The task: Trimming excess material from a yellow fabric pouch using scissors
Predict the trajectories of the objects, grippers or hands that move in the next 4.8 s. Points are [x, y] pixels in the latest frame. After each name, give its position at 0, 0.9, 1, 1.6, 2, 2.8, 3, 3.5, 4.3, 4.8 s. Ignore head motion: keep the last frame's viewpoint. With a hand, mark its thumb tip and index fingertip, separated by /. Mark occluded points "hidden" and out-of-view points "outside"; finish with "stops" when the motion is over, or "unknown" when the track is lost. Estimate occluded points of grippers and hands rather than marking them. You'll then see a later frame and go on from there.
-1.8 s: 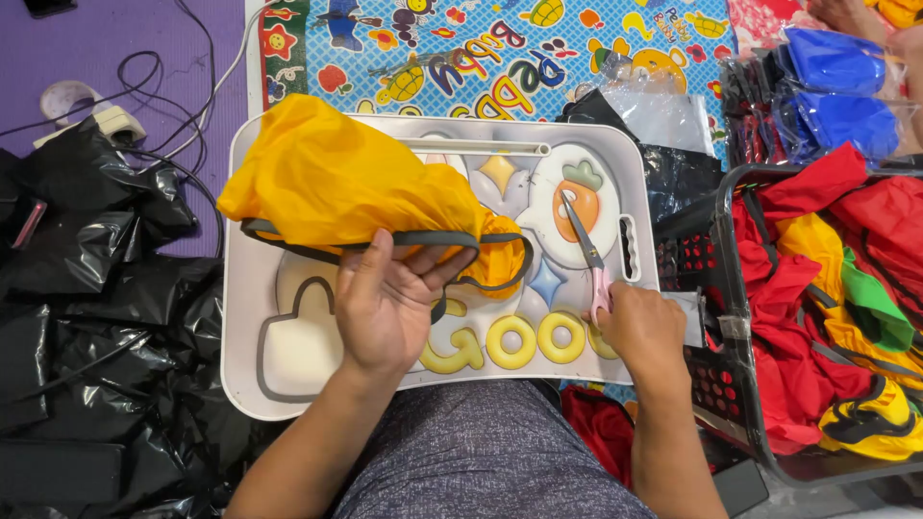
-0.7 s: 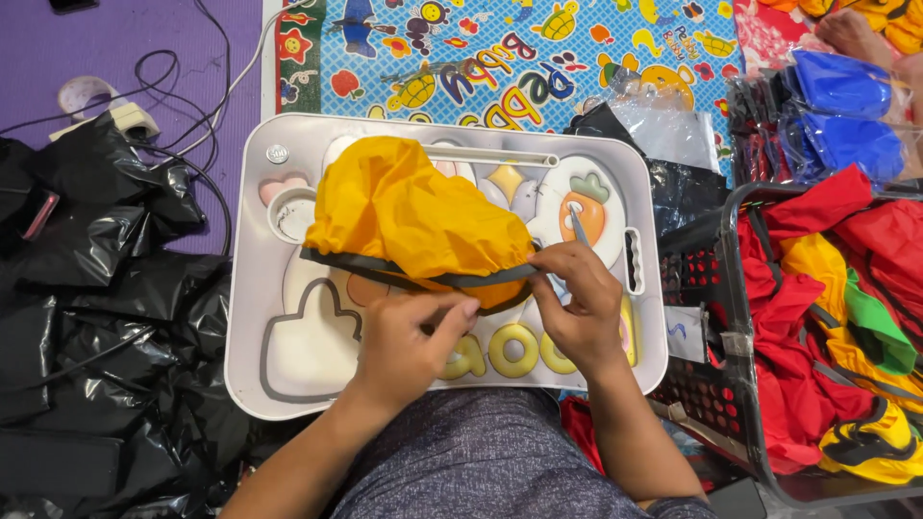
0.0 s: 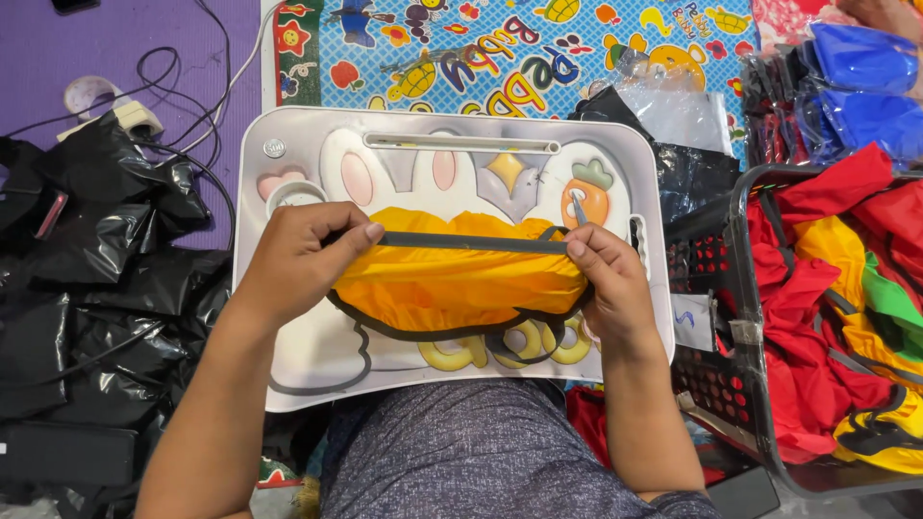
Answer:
left hand: [372, 227]/[371, 251] [475, 258]/[487, 272] [476, 255]/[491, 270] [485, 259]/[494, 271] [488, 259]/[496, 274] [493, 270]/[498, 280] [496, 275]/[501, 283] [486, 267]/[498, 273] [508, 279]/[518, 277] [499, 269]/[511, 272]
right hand: [574, 240]/[566, 247] [516, 255]/[516, 245] [502, 260]/[500, 256] [533, 259]/[528, 268] [513, 269]/[512, 256] [517, 272]/[515, 267] [532, 265]/[522, 276] [602, 297]/[624, 285] [550, 264]/[545, 272] [517, 273]/[512, 267]

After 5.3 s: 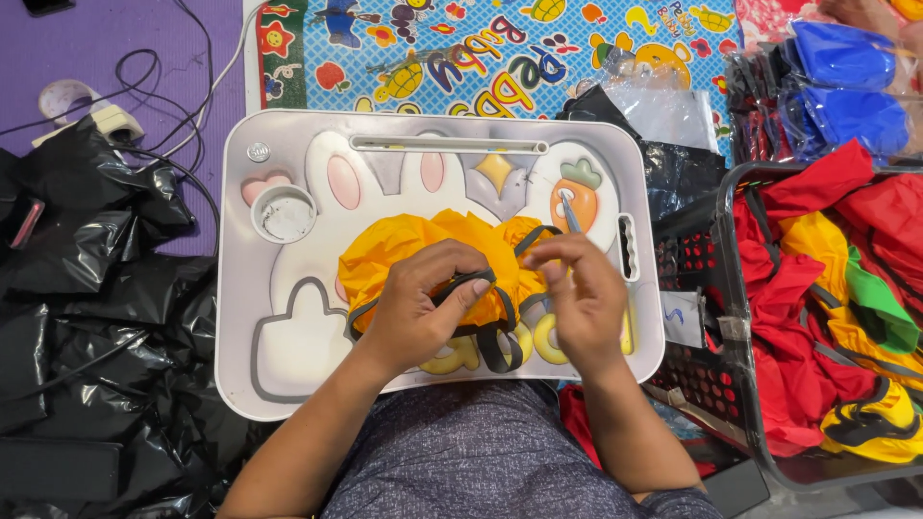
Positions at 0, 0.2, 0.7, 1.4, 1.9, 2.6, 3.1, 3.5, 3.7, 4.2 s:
yellow fabric pouch with gray trim: [450, 270] [452, 271] [453, 270] [458, 272] [455, 276] [454, 278] [454, 279] [453, 279] [454, 281] [463, 294]
pink-handled scissors: [578, 234] [578, 234] [578, 234] [591, 274] [559, 306] [536, 316] [543, 315] [559, 309] [546, 319] [546, 314]
left hand: [483, 275]/[492, 277] [488, 277]/[501, 279] [490, 274]/[493, 280] [487, 271]/[499, 274] [476, 277]/[485, 280] [472, 285]/[488, 291] [474, 286]/[487, 295] [466, 280]/[476, 281] [460, 274]/[473, 279] [454, 275]/[470, 275]
right hand: [550, 259]/[532, 255] [500, 281]/[501, 278] [583, 279]/[585, 279] [592, 331]/[601, 322] [541, 377]/[565, 340] [544, 364]/[564, 350] [550, 354]/[563, 339] [556, 362]/[580, 337] [551, 365]/[573, 353] [554, 355]/[572, 340]

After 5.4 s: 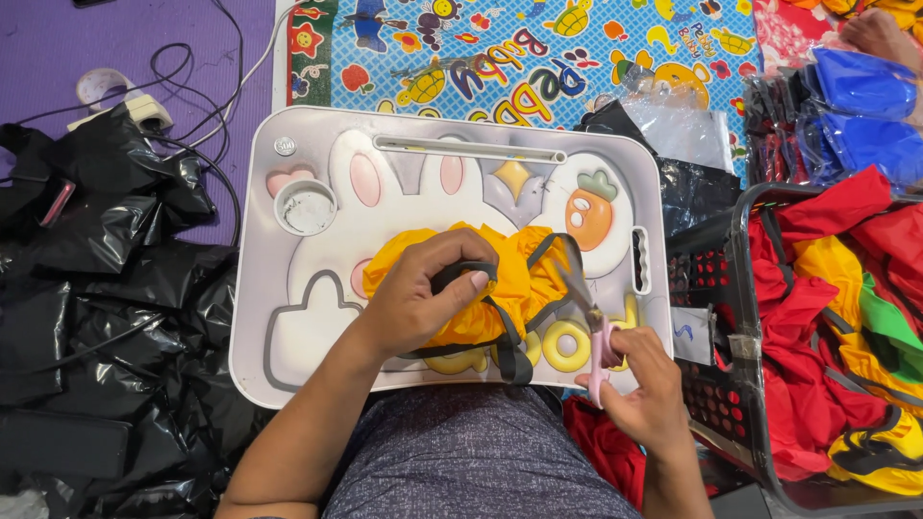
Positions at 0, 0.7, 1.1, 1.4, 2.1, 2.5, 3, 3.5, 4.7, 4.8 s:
pink-handled scissors: [593, 317] [562, 324] [582, 317] [565, 326] [614, 282] [611, 283] [610, 283] [630, 240] stops
left hand: [484, 276]/[487, 276] [489, 279]/[494, 276] [491, 277]/[493, 277] [494, 278]/[495, 277] [491, 271]/[500, 273] [493, 276]/[504, 274] [500, 281]/[515, 277] [522, 286]/[528, 282] [513, 290]/[532, 272] [512, 284]/[520, 266]
right hand: [575, 375]/[602, 353] [578, 365]/[586, 362] [574, 363]/[591, 359] [570, 372]/[588, 360] [617, 340]/[632, 323] [613, 345]/[624, 330] [609, 313]/[620, 301] [536, 284]/[536, 278] [536, 293]/[541, 264] [541, 276]/[541, 269]

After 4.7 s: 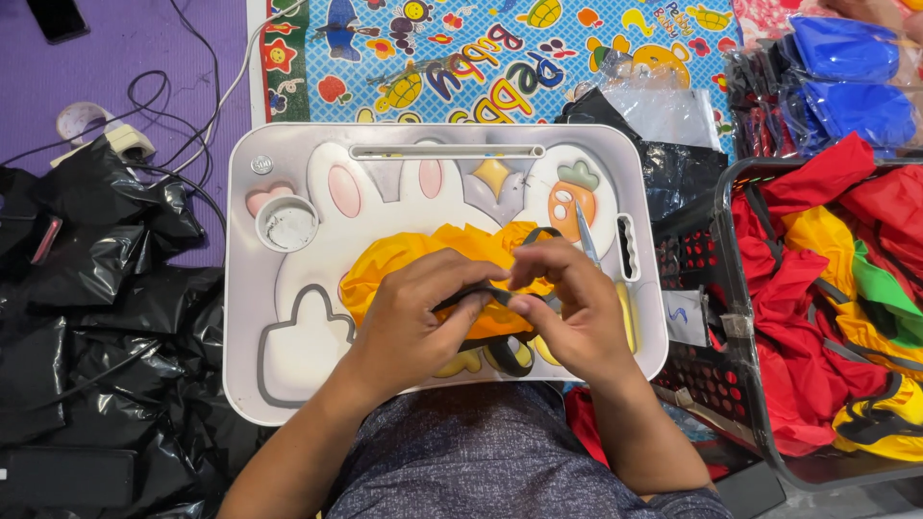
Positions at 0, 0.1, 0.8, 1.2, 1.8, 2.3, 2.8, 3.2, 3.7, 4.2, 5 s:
yellow fabric pouch with gray trim: [450, 278] [453, 280] [458, 290] [461, 261] [446, 263] [453, 275] [454, 277] [463, 275] [457, 274] [469, 272] [471, 282]
left hand: [489, 293]/[505, 274] [487, 287]/[494, 269] [444, 250]/[452, 270] [359, 229]/[386, 235] [375, 258]/[379, 257] [327, 242]/[334, 267] [361, 256]/[389, 261] [419, 281]/[449, 273] [463, 284]/[437, 231] [358, 224]/[351, 221] [484, 299]/[480, 282]
right hand: [514, 294]/[516, 264] [517, 277]/[517, 270] [523, 262]/[524, 244] [583, 250]/[583, 262] [560, 264]/[555, 259] [619, 257]/[609, 265] [596, 257]/[589, 263] [528, 272]/[529, 242] [489, 272]/[488, 271] [530, 258]/[525, 266] [512, 278]/[503, 266]

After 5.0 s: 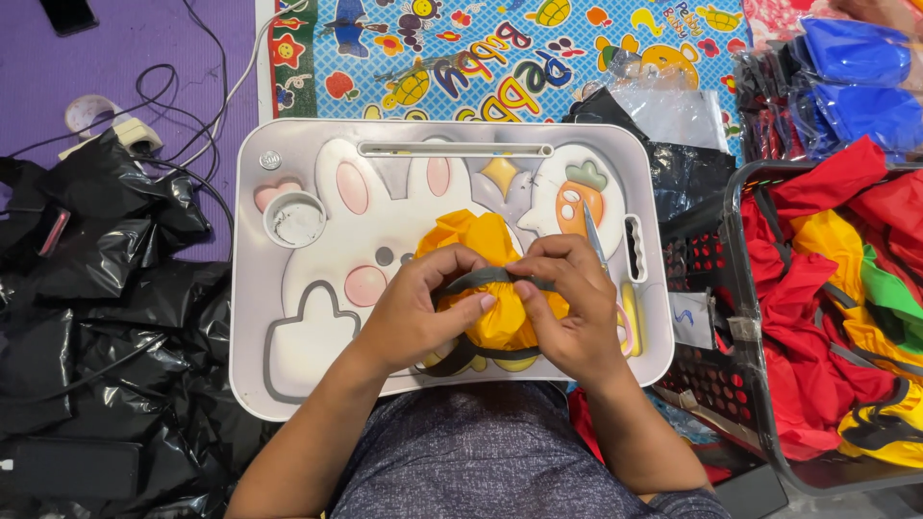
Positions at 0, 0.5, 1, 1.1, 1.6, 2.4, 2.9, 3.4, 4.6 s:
pink-handled scissors: [598, 251] [598, 251] [598, 251] [598, 251] [607, 272] [584, 342] [575, 339] [588, 334] [560, 346]
left hand: [493, 299]/[489, 282] [490, 294]/[489, 255] [494, 289]/[491, 267] [493, 288]/[490, 268] [501, 290]/[497, 271] [483, 284]/[489, 266] [478, 288]/[488, 271] [477, 284]/[485, 265] [470, 272]/[472, 264]
right hand: [521, 278]/[513, 266] [529, 261]/[526, 269] [579, 280]/[575, 263] [599, 290]/[609, 281] [600, 331]/[617, 322] [592, 394]/[611, 368] [595, 378]/[607, 362] [598, 384]/[618, 356] [588, 389]/[597, 369]

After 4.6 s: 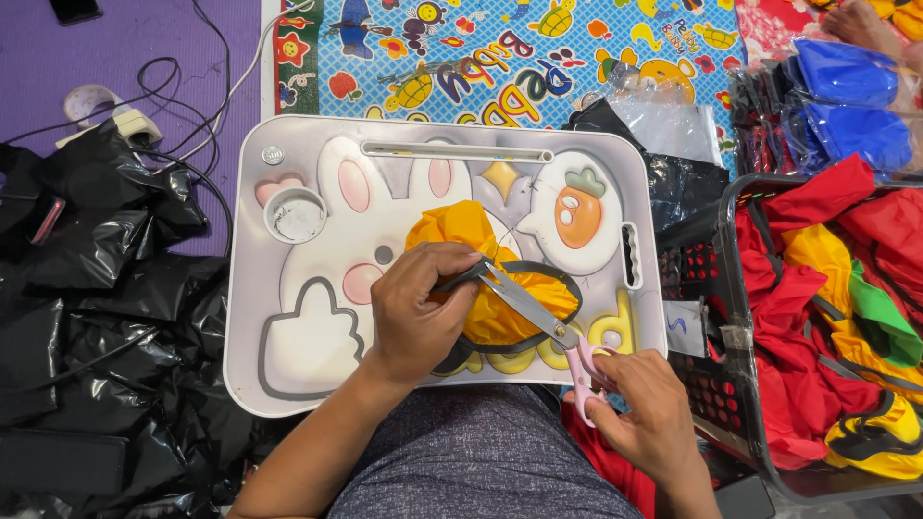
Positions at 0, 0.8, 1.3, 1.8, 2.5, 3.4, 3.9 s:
left hand: [472, 270]/[475, 262] [473, 266]/[468, 260] [472, 269]/[472, 261] [471, 267]/[470, 261] [485, 273]/[471, 249] [471, 262]/[455, 248] [466, 268]/[458, 259]
right hand: [584, 391]/[594, 371] [578, 395]/[602, 365] [576, 395]/[585, 369] [573, 392]/[594, 370] [566, 390]/[580, 360] [582, 393]/[588, 370] [565, 398]/[582, 366]

